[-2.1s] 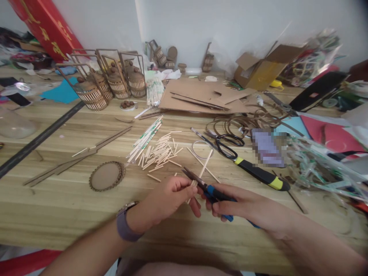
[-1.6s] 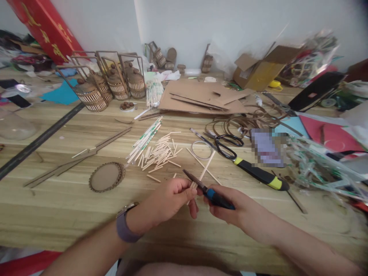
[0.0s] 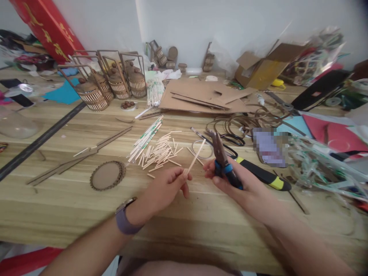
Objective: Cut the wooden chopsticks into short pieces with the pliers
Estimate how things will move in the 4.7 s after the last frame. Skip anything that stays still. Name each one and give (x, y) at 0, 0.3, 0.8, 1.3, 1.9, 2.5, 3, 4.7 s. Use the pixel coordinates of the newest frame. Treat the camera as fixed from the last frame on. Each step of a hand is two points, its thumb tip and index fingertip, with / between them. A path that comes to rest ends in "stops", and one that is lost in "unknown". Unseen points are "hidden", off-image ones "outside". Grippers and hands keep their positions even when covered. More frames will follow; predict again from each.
blue and black needle-nose pliers: (223, 165) (205, 169) (197, 174) (204, 175) (203, 178) (188, 185) (190, 182) (212, 193)
wooden chopstick: (194, 160) (198, 176) (205, 171) (196, 181) (193, 183) (188, 166) (189, 166) (200, 184)
small bunch of short chopstick pieces: (184, 176) (185, 176) (186, 178) (188, 179) (190, 184) hidden hidden (193, 191)
left hand: (190, 172)/(190, 182) (190, 181)/(189, 192) (187, 183)/(184, 191) (196, 174)/(195, 188) (202, 182)/(199, 195) (196, 181)/(197, 178) (197, 182)/(196, 178) (206, 188)/(209, 203)
right hand: (211, 176)/(207, 169) (199, 173)/(201, 169) (200, 178)/(202, 176) (199, 180)/(198, 178) (196, 184)/(189, 168) (187, 188)/(184, 171) (187, 188)/(186, 169) (211, 207)/(206, 207)

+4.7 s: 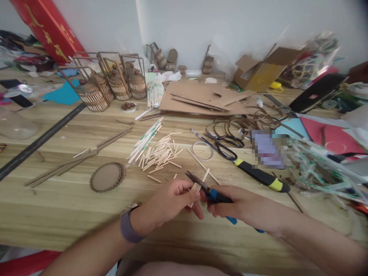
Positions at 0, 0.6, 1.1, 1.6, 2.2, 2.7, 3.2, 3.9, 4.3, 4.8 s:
blue and black needle-nose pliers: (212, 194) (212, 194) (213, 197) (222, 179) (201, 176) (198, 177) (199, 181) (211, 164) (209, 169) (218, 161)
wooden chopstick: (200, 186) (200, 184) (202, 185) (195, 169) (193, 181) (192, 186) (190, 192) (186, 178) hidden hidden
wooden chopstick: (203, 166) (203, 166) (203, 166) (203, 166) (203, 166) (203, 166) (203, 166) (203, 166) (202, 167) (206, 156)
small bunch of short chopstick pieces: (194, 192) (194, 191) (194, 191) (187, 179) hidden hidden (187, 188) (183, 177) (186, 179) (189, 181)
left hand: (207, 189)/(209, 204) (204, 186)/(205, 201) (205, 187)/(207, 202) (195, 176)/(196, 188) (185, 184)/(186, 184) (185, 184)/(185, 189) (202, 181)/(198, 194) (191, 170)/(190, 181) (166, 160)/(165, 165) (192, 173)/(194, 185)
right hand: (211, 208)/(206, 208) (210, 210)/(205, 210) (213, 215)/(206, 209) (216, 186)/(211, 183) (200, 179)/(201, 178) (202, 180)/(201, 180) (197, 186)/(194, 182) (206, 171)/(207, 166) (213, 175)/(211, 173) (205, 165)/(203, 163)

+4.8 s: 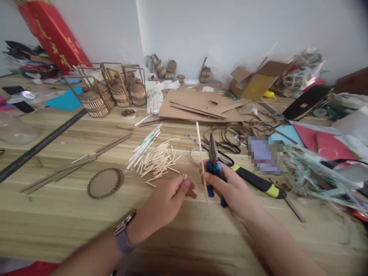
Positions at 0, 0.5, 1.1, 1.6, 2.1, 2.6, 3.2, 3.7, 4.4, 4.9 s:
blue and black needle-nose pliers: (215, 166) (206, 171) (195, 181) (204, 176) (203, 176) (212, 173) (210, 193) (203, 193) (203, 195) (204, 195)
wooden chopstick: (202, 162) (196, 160) (178, 156) (195, 162) (198, 161) (187, 158) (192, 161) (199, 166) (201, 171) (201, 173)
small bunch of short chopstick pieces: (187, 187) (191, 189) (180, 177) (188, 190) (187, 192) (181, 184) (183, 184) (188, 191) stops
left hand: (189, 179)/(192, 191) (199, 188)/(199, 204) (193, 177)/(194, 187) (199, 189)/(197, 203) (195, 188)/(198, 196) (188, 179)/(189, 183) (190, 182)/(194, 189) (197, 189)/(201, 202) (198, 193)/(199, 205) (199, 190)/(199, 202)
right hand: (202, 171)/(201, 169) (193, 171)/(194, 172) (182, 191)/(187, 172) (189, 182)/(192, 160) (190, 180)/(192, 160) (206, 181)/(198, 171) (221, 212)/(202, 207) (213, 212)/(199, 211) (204, 208)/(196, 214) (199, 208)/(194, 212)

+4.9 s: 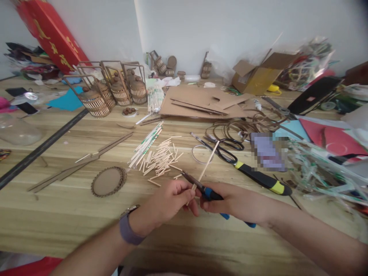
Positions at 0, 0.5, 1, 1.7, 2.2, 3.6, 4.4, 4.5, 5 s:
blue and black needle-nose pliers: (208, 193) (206, 193) (215, 186) (204, 175) (219, 175) (195, 184) (215, 197) (212, 196) (209, 196)
wooden chopstick: (204, 171) (203, 172) (188, 148) (209, 172) (214, 173) (189, 163) (199, 176) (201, 178) (203, 179)
small bunch of short chopstick pieces: (191, 192) (191, 192) (180, 173) (184, 177) (187, 179) hidden (191, 189) (192, 192) (193, 193)
left hand: (202, 188)/(202, 200) (202, 187)/(198, 200) (186, 172)/(189, 182) (186, 185)/(189, 187) (193, 177)/(193, 190) (195, 181)/(195, 187) (200, 187)/(201, 196) (202, 189)/(203, 199) (203, 190)/(204, 202)
right hand: (202, 206)/(197, 210) (205, 208)/(198, 212) (207, 190)/(204, 191) (199, 176)/(203, 178) (206, 176)/(208, 178) (188, 192)/(187, 168) (210, 209)/(208, 209) (206, 210)/(203, 212) (203, 208)/(201, 211)

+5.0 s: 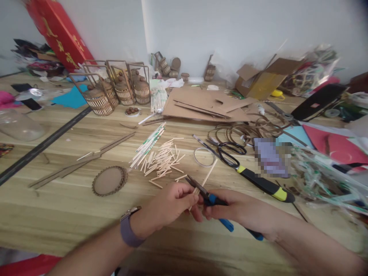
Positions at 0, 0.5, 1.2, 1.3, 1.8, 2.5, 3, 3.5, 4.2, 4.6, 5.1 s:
blue and black needle-nose pliers: (210, 199) (210, 199) (210, 199) (210, 198) (209, 197) (210, 176) (206, 176) (208, 183) (206, 187) (200, 185) (205, 183)
wooden chopstick: (205, 182) (205, 181) (205, 181) (205, 181) (206, 179) (198, 177) (213, 175) (196, 190) (194, 188) (188, 174) (188, 175)
small bunch of short chopstick pieces: (194, 195) (194, 194) (194, 193) (194, 193) (193, 191) hidden hidden (190, 184) (191, 191) (188, 186) (184, 180)
left hand: (205, 193)/(205, 205) (204, 192)/(202, 206) (204, 188)/(201, 203) (204, 187)/(201, 203) (201, 187)/(195, 203) (185, 183)/(186, 190) (179, 190)/(183, 189) (197, 181)/(196, 195) (205, 194)/(199, 202) (196, 178)/(195, 181) (197, 178)/(196, 185)
right hand: (204, 212)/(201, 215) (207, 213)/(201, 220) (205, 212)/(199, 211) (204, 212)/(198, 210) (200, 204)/(198, 207) (204, 175)/(203, 172) (202, 176)/(207, 179) (199, 187)/(195, 182) (197, 188)/(188, 177) (187, 192)/(190, 170) (191, 189)/(194, 174)

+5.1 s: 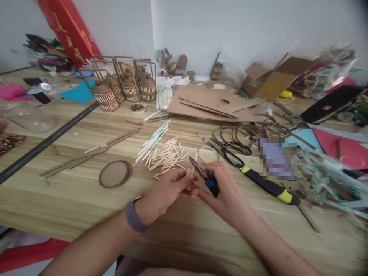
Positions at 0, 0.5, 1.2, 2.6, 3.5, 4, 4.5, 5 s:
blue and black needle-nose pliers: (209, 181) (223, 198) (213, 195) (213, 195) (209, 180) (225, 178) (211, 179) (211, 182)
wooden chopstick: (192, 172) (198, 177) (204, 186) (204, 184) (197, 180) (210, 183) (196, 185) (192, 181)
small bunch of short chopstick pieces: (189, 177) (192, 184) (196, 193) (197, 189) (193, 182) (191, 179) (192, 184) (189, 180)
left hand: (202, 175)/(200, 182) (202, 181)/(203, 188) (208, 192)/(206, 203) (210, 187)/(203, 200) (193, 183)/(197, 188) (199, 173)/(198, 187) (206, 181)/(202, 191) (201, 174)/(199, 187)
right hand: (194, 186)/(198, 172) (221, 208)/(212, 206) (207, 209)/(202, 209) (208, 207)/(203, 205) (204, 179)/(206, 181) (209, 179)/(212, 183) (199, 182)/(200, 170) (193, 187)/(195, 167)

